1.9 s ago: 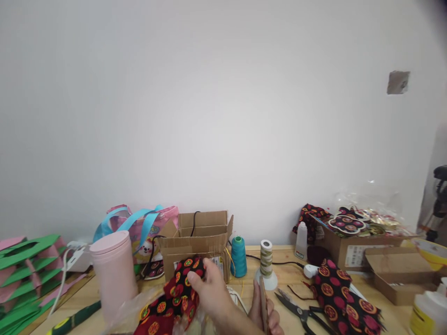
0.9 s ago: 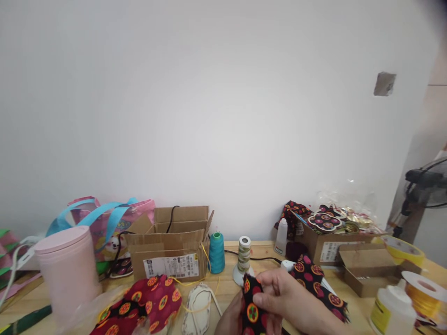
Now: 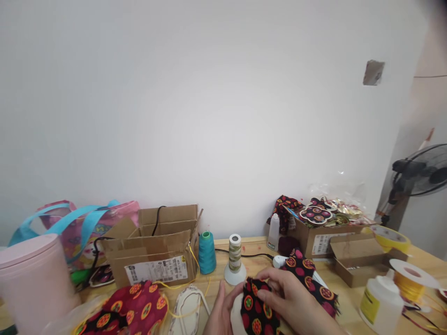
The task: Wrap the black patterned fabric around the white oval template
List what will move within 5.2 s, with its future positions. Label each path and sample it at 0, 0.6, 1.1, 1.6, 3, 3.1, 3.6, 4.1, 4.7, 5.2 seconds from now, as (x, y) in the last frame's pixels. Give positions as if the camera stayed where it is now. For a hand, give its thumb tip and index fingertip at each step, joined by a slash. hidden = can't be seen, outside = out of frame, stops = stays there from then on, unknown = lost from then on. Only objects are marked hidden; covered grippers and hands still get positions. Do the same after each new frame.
black patterned fabric piece: (258, 309) (256, 313) (255, 314) (252, 311) (253, 304) (252, 304) (259, 303) (271, 331) (248, 286) (263, 320)
white oval template: (237, 316) (239, 314) (236, 308) hidden (245, 306) (244, 306) (244, 301) (255, 300) (253, 297) (251, 295)
left hand: (230, 283)/(247, 283) (249, 316)/(248, 284) (245, 308)/(243, 279) (246, 306)/(241, 272) (244, 292)/(248, 286) (243, 291)/(247, 285) (240, 289)/(242, 282) (243, 293)/(247, 281) (245, 328)/(251, 297) (241, 295)/(242, 285)
right hand: (258, 293)/(254, 290) (263, 310)/(252, 281) (263, 304)/(253, 272) (263, 303)/(259, 283) (256, 320)/(247, 323) (252, 325)/(246, 319) (262, 277)/(266, 285) (271, 333)/(272, 330) (265, 297)/(260, 300) (263, 297)/(267, 302)

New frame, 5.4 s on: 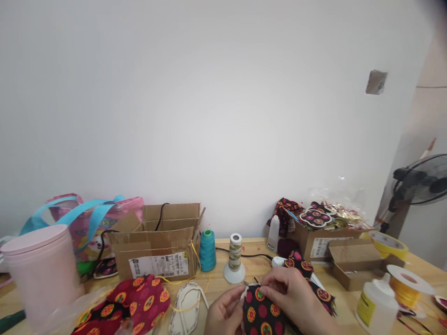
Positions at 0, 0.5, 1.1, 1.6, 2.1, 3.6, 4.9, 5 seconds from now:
black patterned fabric piece: (263, 313) (260, 315) (254, 313) (249, 307) (246, 312) (244, 311) (247, 302) (247, 302)
white oval template: (246, 301) (244, 310) hidden hidden hidden hidden hidden hidden
left hand: (248, 297)/(247, 287) (245, 294)/(246, 287) (243, 294)/(241, 282) (238, 287)/(236, 278) (236, 285)/(237, 279) (232, 285)/(237, 276) (237, 285)/(238, 275) (234, 281)/(237, 274)
right hand: (261, 287)/(263, 292) (260, 283)/(263, 292) (257, 279)/(259, 289) (251, 290)/(253, 285) (248, 302)/(248, 286) (250, 295)/(245, 297) (253, 313)/(246, 286) (254, 312)/(246, 286)

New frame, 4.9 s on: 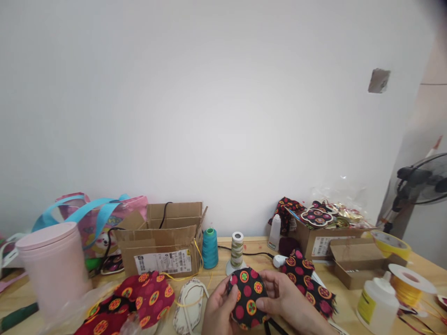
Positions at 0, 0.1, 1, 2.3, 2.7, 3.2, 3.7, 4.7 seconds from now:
black patterned fabric piece: (248, 298) (248, 298) (245, 301) (249, 287) (251, 290) (252, 293) (257, 296) (245, 297)
left hand: (239, 281)/(240, 272) (236, 278)/(239, 271) (234, 278)/(241, 278) (247, 285)/(244, 281) (247, 288)/(246, 279) (248, 284)/(246, 280) (249, 284)/(251, 283) (248, 290)/(248, 290)
right hand: (254, 308)/(247, 282) (255, 307)/(247, 282) (259, 272)/(250, 290) (263, 263)/(257, 272) (266, 257)/(261, 273) (258, 273)/(255, 272) (264, 268)/(258, 275) (257, 307)/(259, 318)

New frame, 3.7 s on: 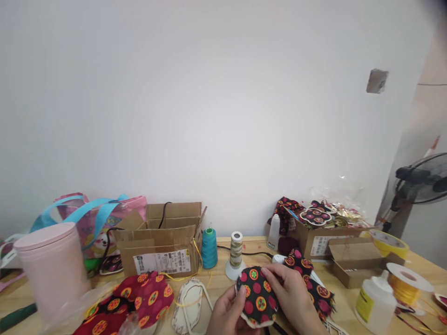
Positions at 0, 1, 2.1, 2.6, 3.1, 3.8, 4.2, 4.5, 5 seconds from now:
black patterned fabric piece: (256, 296) (244, 296) (268, 319) (263, 305) (255, 299) (251, 297) (253, 299) (256, 303) (253, 296)
white oval template: (254, 316) hidden (250, 296) (250, 316) hidden hidden hidden hidden hidden
left hand: (248, 283)/(250, 283) (247, 290)/(247, 290) (248, 291)/(255, 288) (245, 285)/(258, 286) (252, 294)/(254, 282) (246, 285)/(249, 279) (246, 287)/(250, 281) (248, 290)/(252, 281) (248, 289)/(246, 275)
right hand: (263, 267)/(258, 275) (256, 306)/(258, 317) (259, 300)/(256, 301) (257, 283)/(255, 284) (267, 262)/(268, 266) (254, 283)/(259, 281) (255, 283)/(260, 281) (260, 267)/(270, 288) (254, 282)/(257, 279)

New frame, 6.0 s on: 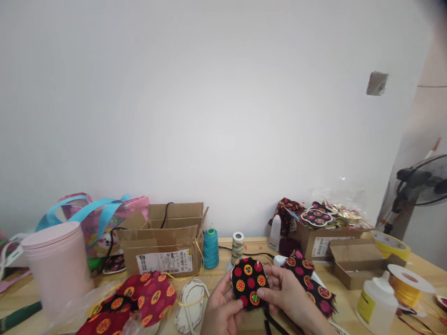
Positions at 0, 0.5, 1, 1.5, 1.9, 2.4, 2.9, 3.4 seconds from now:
left hand: (246, 299)/(234, 270) (248, 290)/(235, 271) (250, 294)/(235, 271) (250, 304)/(236, 270) (251, 314)/(235, 270) (239, 280)/(235, 271) (243, 285)/(240, 275) (229, 279)/(232, 272)
right hand: (253, 291)/(253, 276) (259, 275)/(260, 277) (255, 284)/(254, 281) (257, 280)/(256, 279) (258, 278)/(256, 276) (265, 262)/(263, 273) (256, 279)/(258, 283) (263, 283)/(256, 282)

